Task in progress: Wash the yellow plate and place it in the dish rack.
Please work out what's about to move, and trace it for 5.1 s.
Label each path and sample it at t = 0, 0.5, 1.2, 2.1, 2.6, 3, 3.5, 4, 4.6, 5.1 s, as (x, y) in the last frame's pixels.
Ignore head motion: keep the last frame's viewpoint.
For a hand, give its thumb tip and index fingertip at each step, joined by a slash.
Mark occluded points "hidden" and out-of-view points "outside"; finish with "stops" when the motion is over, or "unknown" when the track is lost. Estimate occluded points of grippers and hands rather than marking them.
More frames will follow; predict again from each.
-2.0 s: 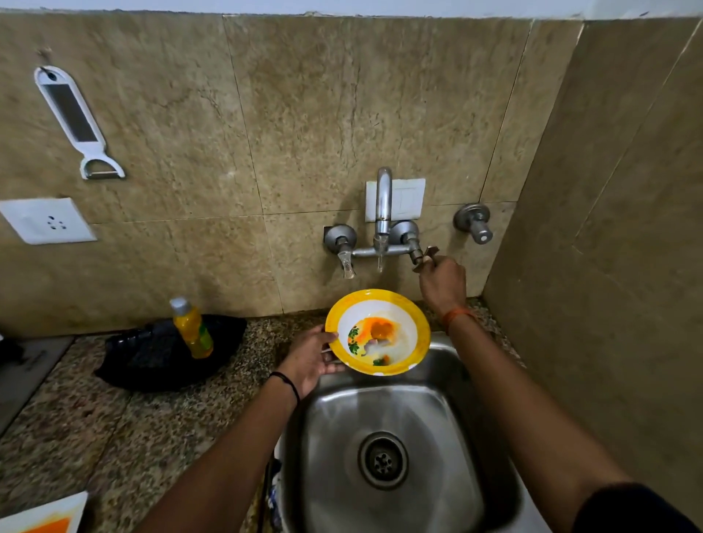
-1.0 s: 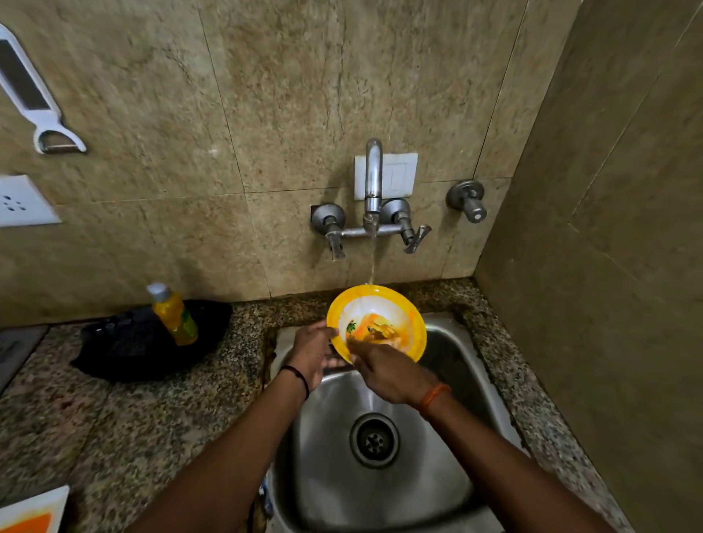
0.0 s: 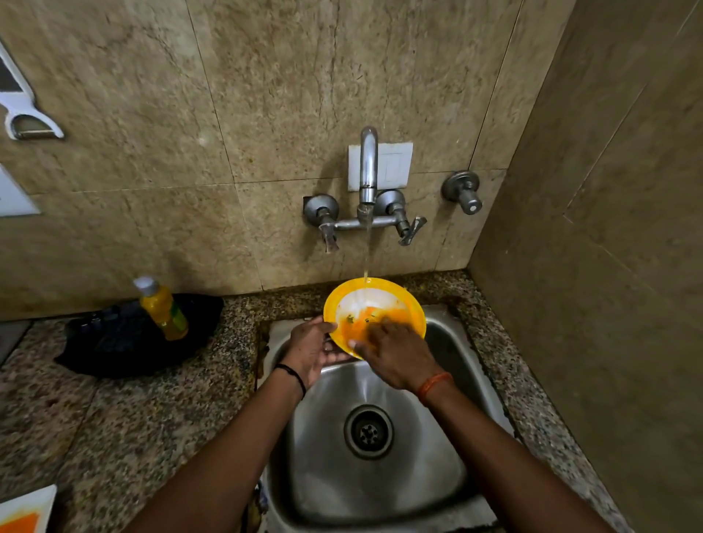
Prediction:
yellow-rimmed round plate: (373, 315) (372, 317) (364, 315) (352, 312) (370, 310) (365, 307) (365, 310) (362, 313) (362, 297) (374, 298)
left hand: (336, 328)/(342, 319) (337, 327)/(342, 314) (327, 327)/(332, 318) (311, 315)/(318, 293) (337, 325)/(343, 326) (334, 292)/(337, 283) (332, 327)/(338, 323) (324, 303)/(334, 290) (322, 294)/(335, 295) (351, 288)/(350, 278)
right hand: (353, 340)/(365, 333) (367, 330)/(368, 315) (353, 346)/(353, 344) (387, 327)/(379, 316) (409, 286)/(407, 295) (400, 326)/(391, 325) (399, 288)/(393, 285) (401, 334)/(391, 335) (418, 321)/(403, 293) (417, 254)/(411, 202)

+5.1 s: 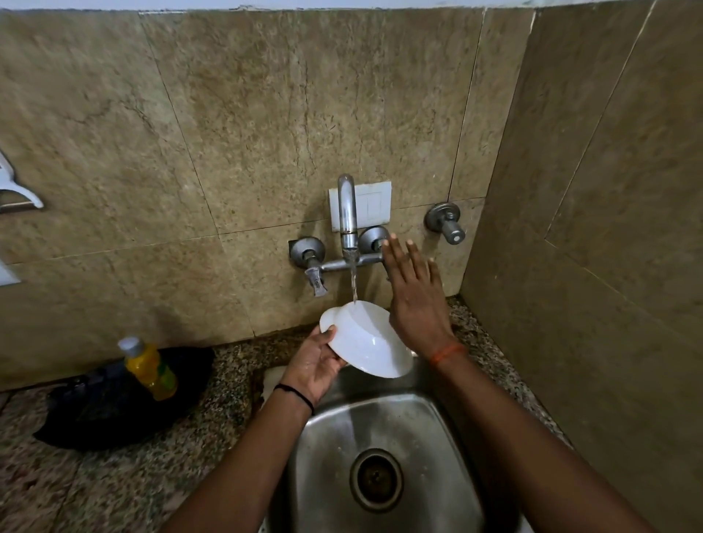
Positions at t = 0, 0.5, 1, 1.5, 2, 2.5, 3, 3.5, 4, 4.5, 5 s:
yellow-rimmed round plate: (367, 339) (371, 341) (352, 377) (361, 379) (363, 391) (359, 374) (349, 378) (383, 371) (346, 387) (364, 368) (348, 362)
left hand: (342, 331)/(342, 319) (347, 333)/(348, 318) (312, 371)/(320, 370) (314, 348)/(324, 360) (308, 361)/(331, 380) (311, 375)/(319, 385) (313, 370)/(325, 391) (330, 368)/(338, 365) (293, 376)/(322, 407) (337, 371)/(344, 377) (321, 386)/(327, 373)
right hand: (406, 291)/(394, 240) (401, 306)/(432, 274) (382, 364)/(375, 357) (393, 372)/(385, 363) (398, 387)/(389, 381) (394, 368)/(388, 364) (369, 379)/(365, 363) (420, 399)/(422, 391) (377, 395)/(363, 365) (419, 387)/(391, 371) (394, 363)/(388, 345)

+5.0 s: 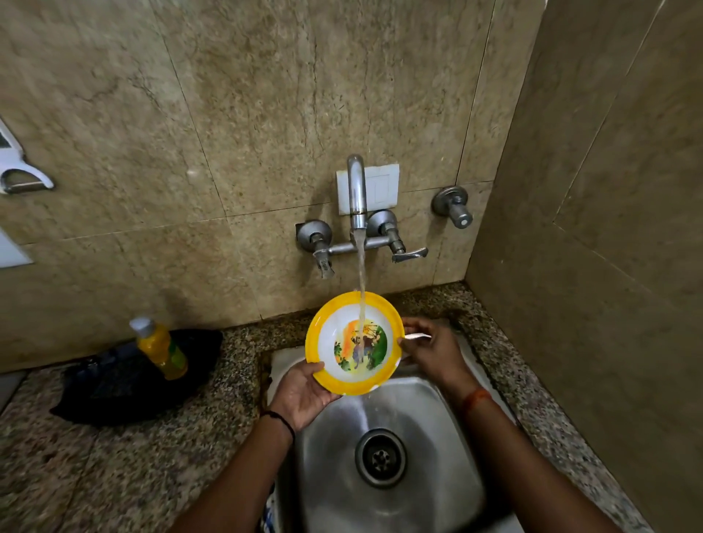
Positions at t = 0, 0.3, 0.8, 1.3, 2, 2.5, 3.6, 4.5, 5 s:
yellow-rimmed round plate: (355, 343) (356, 352) (353, 356) (358, 352) (349, 364) (368, 362) (358, 350) (365, 353) (375, 354)
left hand: (328, 366)/(334, 354) (326, 369)/(336, 365) (319, 349)/(324, 346) (331, 384)/(337, 370) (307, 357)/(314, 357) (332, 397)/(340, 399) (301, 362)/(315, 366) (358, 330)/(360, 330) (364, 327)/(368, 321)
right hand: (400, 344)/(395, 326) (391, 337)/(390, 332) (390, 388)/(384, 378) (392, 342)/(390, 328) (387, 394)/(382, 386) (402, 339)/(402, 344) (406, 363)/(402, 353) (376, 308)/(364, 294) (381, 262)/(379, 287)

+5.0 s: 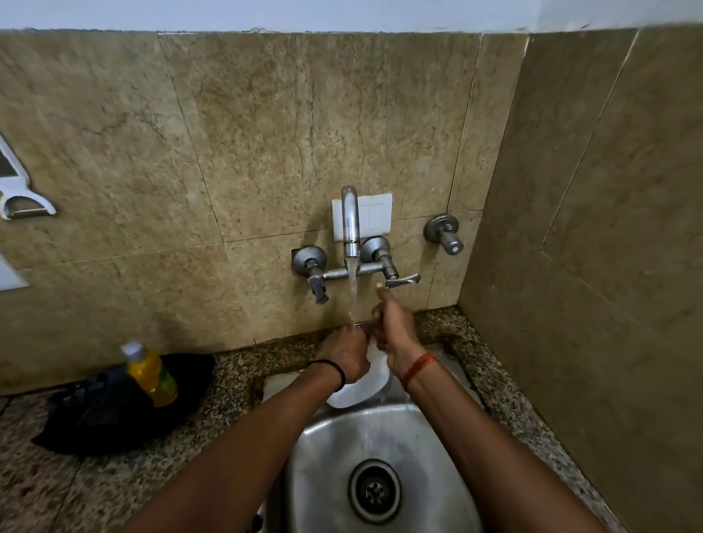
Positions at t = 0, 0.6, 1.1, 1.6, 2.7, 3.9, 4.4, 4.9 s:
yellow-rimmed round plate: (368, 380) (362, 373) (357, 391) (360, 378) (369, 365) (354, 361) (266, 384) outside
left hand: (358, 352)/(361, 347) (360, 346)/(360, 340) (356, 362)/(363, 336) (354, 354)/(355, 345) (372, 340)/(366, 340) (315, 368)/(304, 349) (210, 386)/(228, 354) outside
right hand: (374, 288)/(372, 313) (391, 277)/(375, 279) (340, 320)/(325, 313) (392, 281)/(387, 292) (393, 278)/(404, 271) (391, 383)/(374, 337) (311, 402)/(290, 353) (24, 378)/(13, 381)

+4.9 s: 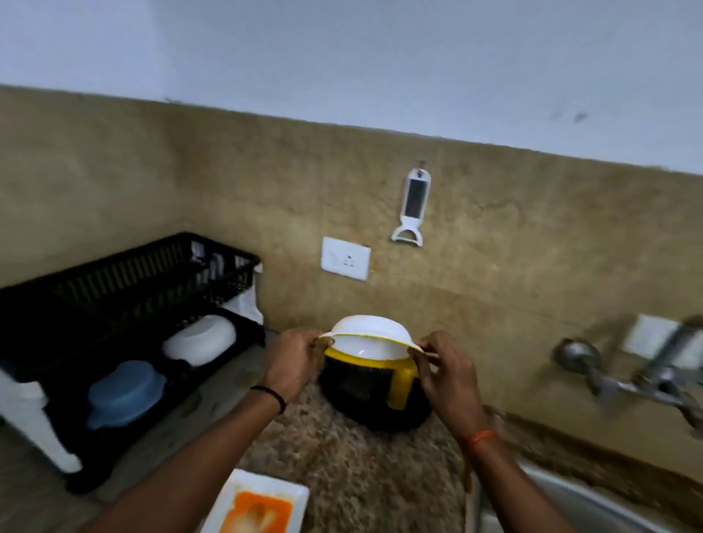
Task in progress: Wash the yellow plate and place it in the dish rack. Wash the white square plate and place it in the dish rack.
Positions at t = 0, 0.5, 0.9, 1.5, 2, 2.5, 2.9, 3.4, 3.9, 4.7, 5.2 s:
yellow-rimmed round plate: (371, 340) (249, 266) (190, 227) (168, 261) (173, 261) (173, 261) (173, 261) hidden hidden hidden hidden
white square plate: (256, 510) (256, 510) (256, 510) (256, 510) (256, 510) (256, 510) (284, 522) (489, 523) (622, 506) (627, 483) (632, 485)
left hand: (331, 335)/(330, 341) (190, 294)/(176, 304) (193, 295)/(163, 314) (195, 295)/(165, 315) (181, 287)/(187, 286) (234, 459)/(226, 476) (252, 491)/(256, 480) (448, 503)/(451, 478) (580, 482)/(577, 461) (586, 463)/(584, 443) (597, 475)/(596, 456)
right hand: (418, 352)/(419, 352) (287, 264)/(286, 262) (224, 222)/(220, 219) (207, 258)/(193, 249) (229, 294)/(227, 283) (300, 527)/(319, 516) outside/(323, 527) outside outside (692, 434)/(700, 431) (657, 530)/(631, 482)

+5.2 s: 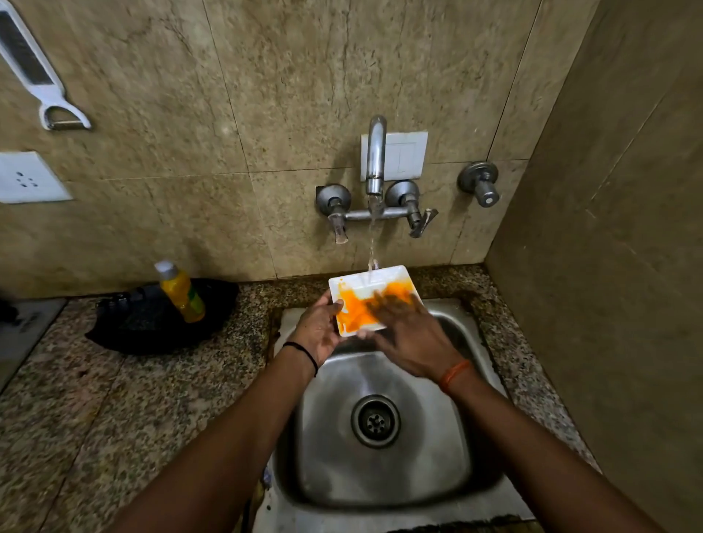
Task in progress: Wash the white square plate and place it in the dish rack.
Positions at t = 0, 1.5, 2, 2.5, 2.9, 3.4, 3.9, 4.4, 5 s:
white square plate: (372, 299) (376, 288) (380, 292) (377, 292) (377, 280) (364, 299) (353, 283) (380, 298) (348, 293)
left hand: (345, 304)/(349, 287) (349, 292)/(351, 278) (349, 295)/(352, 281) (351, 289)/(353, 276) (346, 292)/(353, 284) (335, 291)/(338, 292) (319, 300)/(318, 281) (337, 304)/(347, 305) (309, 301)/(313, 279)
right hand: (360, 334)/(367, 298) (369, 310)/(381, 285) (346, 323)/(348, 295) (383, 296)/(386, 273) (409, 270)/(411, 235) (399, 309)/(385, 311) (390, 286)/(389, 268) (418, 289)/(412, 291) (389, 304)/(387, 292)

